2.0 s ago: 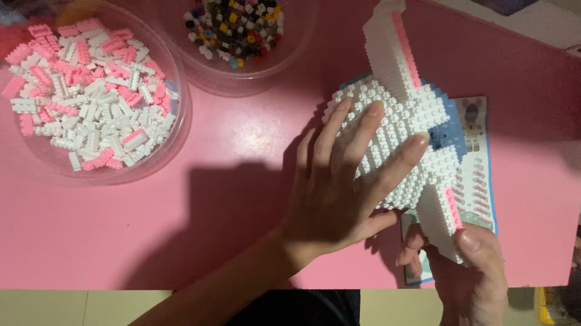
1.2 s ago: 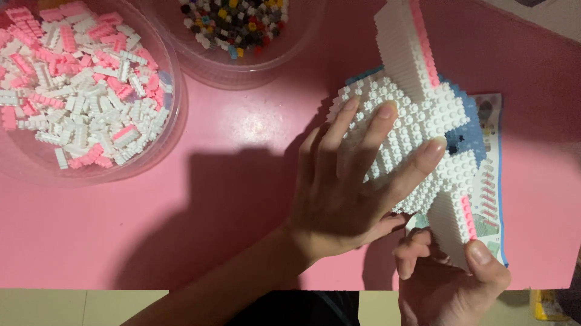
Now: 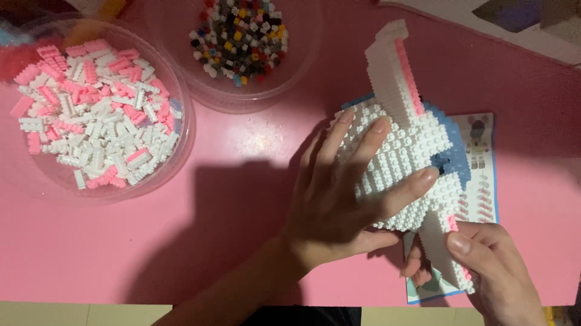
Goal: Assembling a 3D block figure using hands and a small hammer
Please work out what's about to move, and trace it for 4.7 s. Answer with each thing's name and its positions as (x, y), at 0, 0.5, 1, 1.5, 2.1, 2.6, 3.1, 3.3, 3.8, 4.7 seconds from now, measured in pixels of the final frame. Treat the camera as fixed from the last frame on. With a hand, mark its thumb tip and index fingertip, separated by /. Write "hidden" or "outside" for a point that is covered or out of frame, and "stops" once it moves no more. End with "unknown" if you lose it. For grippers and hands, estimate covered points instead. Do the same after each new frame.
blue and white block figure head with pink ears: (407, 163) (402, 167) (405, 164) (404, 161) (408, 160) (413, 165) (430, 161) (444, 157) (438, 160) (445, 155)
left hand: (434, 222)/(425, 173) (418, 236)/(398, 169) (418, 250)/(411, 142) (429, 234)/(411, 136) (384, 247)/(330, 169) (388, 143)/(351, 144) (407, 150)/(379, 118) (416, 147)/(386, 107) (432, 152)/(394, 108) (457, 148)/(398, 103)
right hand: (443, 240)/(409, 267) (482, 217)/(473, 199) (444, 199)/(478, 182) (445, 195)/(478, 181) (474, 179)/(525, 136) (425, 158)/(410, 96) unknown

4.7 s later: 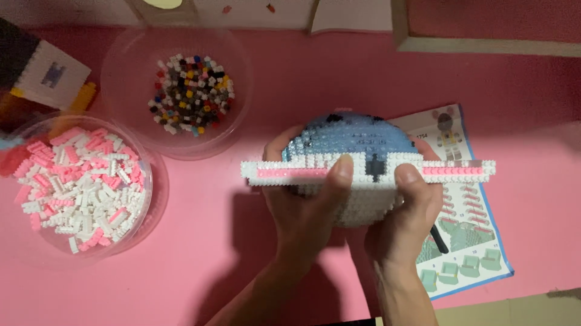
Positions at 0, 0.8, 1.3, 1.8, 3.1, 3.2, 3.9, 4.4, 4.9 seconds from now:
blue and white block figure head with pink ears: (356, 168) (368, 202) (377, 202) (354, 204) (354, 196) (356, 193) (332, 196) stops
left hand: (344, 166)/(304, 132) (348, 230)/(339, 189) (364, 255)/(334, 210) (339, 241)/(307, 215) (338, 248)/(312, 187) (339, 243)/(298, 189) (250, 232)/(246, 213) (246, 179)/(201, 224) (242, 183)/(200, 225)
right hand: (403, 173)/(407, 141) (400, 268)/(426, 156) (418, 234)/(429, 164) (388, 236)/(402, 156) (388, 237)/(410, 157) (386, 245)/(415, 159) (389, 247)/(414, 166) (467, 187)/(434, 197) (471, 186)/(467, 227)

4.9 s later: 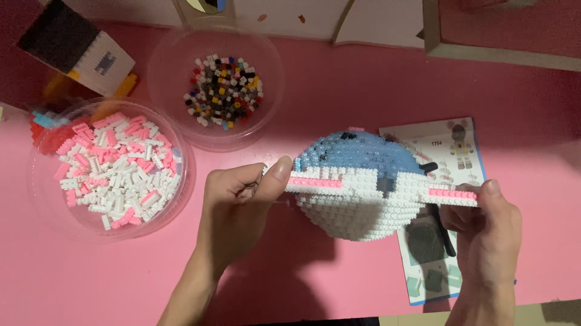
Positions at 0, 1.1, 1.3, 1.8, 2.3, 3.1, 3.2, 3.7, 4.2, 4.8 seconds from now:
blue and white block figure head with pink ears: (361, 184) (360, 179) (369, 179) (394, 177) (393, 184) (395, 158) (395, 157) (394, 159) (398, 158) (399, 157)
left hand: (284, 164)/(244, 200) (276, 144)/(310, 121) (291, 180)/(323, 143) (335, 128)/(356, 139) (395, 175)/(357, 132) (388, 166)/(346, 135) (385, 169)/(337, 136) (387, 171)/(343, 134) (396, 173)/(352, 129) (388, 172)/(332, 135)
right hand: (489, 182)/(483, 221) (422, 234)/(449, 176) (388, 237)/(437, 172) (363, 238)/(386, 245) (371, 222)/(373, 198) (428, 192)/(435, 185) (427, 191)/(436, 174) (424, 192)/(435, 187) (429, 192)/(428, 182) (434, 183)/(428, 172)

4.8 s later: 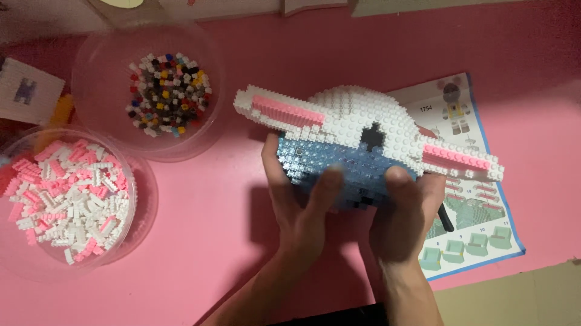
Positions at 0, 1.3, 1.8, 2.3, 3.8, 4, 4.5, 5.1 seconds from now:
blue and white block figure head with pink ears: (350, 147) (349, 151) (353, 171) (314, 213) (297, 180) (301, 181) (305, 190) (298, 190)
left hand: (331, 171)/(276, 130) (328, 164)/(282, 133) (288, 179)/(283, 188) (232, 214)/(217, 136) (257, 171)/(238, 186) (265, 182)/(250, 179) (307, 258)/(269, 180) (296, 250)/(263, 161)
right hand: (391, 174)/(391, 157) (394, 176)/(402, 156) (439, 146)/(392, 171) (428, 191)/(337, 157) (371, 134)/(319, 161) (378, 133)/(327, 159) (390, 148)/(340, 167) (369, 158)/(349, 196)

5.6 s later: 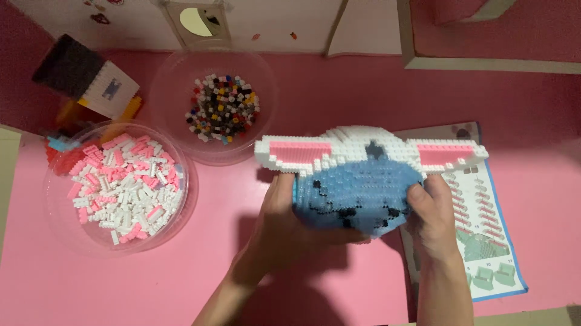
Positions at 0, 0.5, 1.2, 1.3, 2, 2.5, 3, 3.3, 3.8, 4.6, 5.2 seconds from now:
blue and white block figure head with pink ears: (360, 181) (361, 177) (357, 193) (358, 196) (363, 209) (369, 212) (359, 196) (359, 196) (355, 187) (355, 180) (355, 180)
small black hammer: (446, 247) (446, 247) (446, 247) (446, 247) (446, 247) (446, 247) (446, 247) (442, 222) (446, 231) (447, 234) (468, 232)
left hand: (361, 239)/(318, 167) (371, 215)/(309, 154) (358, 244)/(321, 142) (359, 239)/(327, 142) (369, 247)/(352, 197) (375, 238)/(353, 191) (345, 240)/(337, 187) (345, 251)/(332, 179) (340, 236)/(322, 146) (342, 235)/(330, 198) (341, 234)/(327, 175)
right hand: (413, 188)/(401, 173) (416, 187)/(413, 163) (341, 182)/(351, 165) (320, 183)/(316, 168) (313, 178)/(318, 182) (319, 177)/(332, 182) (485, 172)/(482, 163) (445, 241)/(461, 233) (468, 267)/(463, 281) (470, 290)/(444, 270) (483, 290)/(458, 273)

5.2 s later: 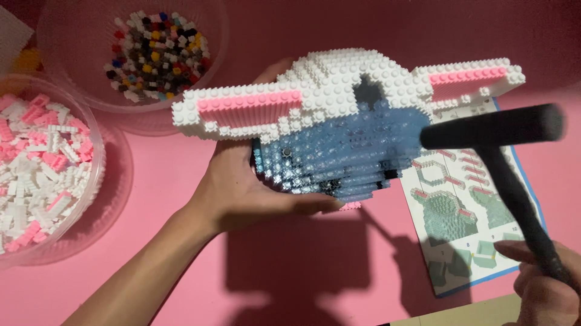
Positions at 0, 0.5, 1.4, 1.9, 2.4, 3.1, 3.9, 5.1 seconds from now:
small black hammer: (510, 184) (477, 184) (462, 193) (499, 201) (428, 182) (434, 185) (464, 185) (470, 160)
left hand: (330, 204)/(304, 127) (329, 205)/(311, 146) (322, 203)/(309, 149) (325, 205)/(308, 140) (324, 210)/(289, 72) (326, 209)/(305, 129) (328, 209)/(318, 160) (329, 209)/(299, 103)
right hand: (537, 264)/(492, 246) (534, 273)/(490, 247) (523, 275)/(487, 251) (533, 283)/(489, 257) (503, 263)/(466, 239) (499, 262)/(460, 242) (516, 277)/(483, 243) (528, 247)/(488, 225)

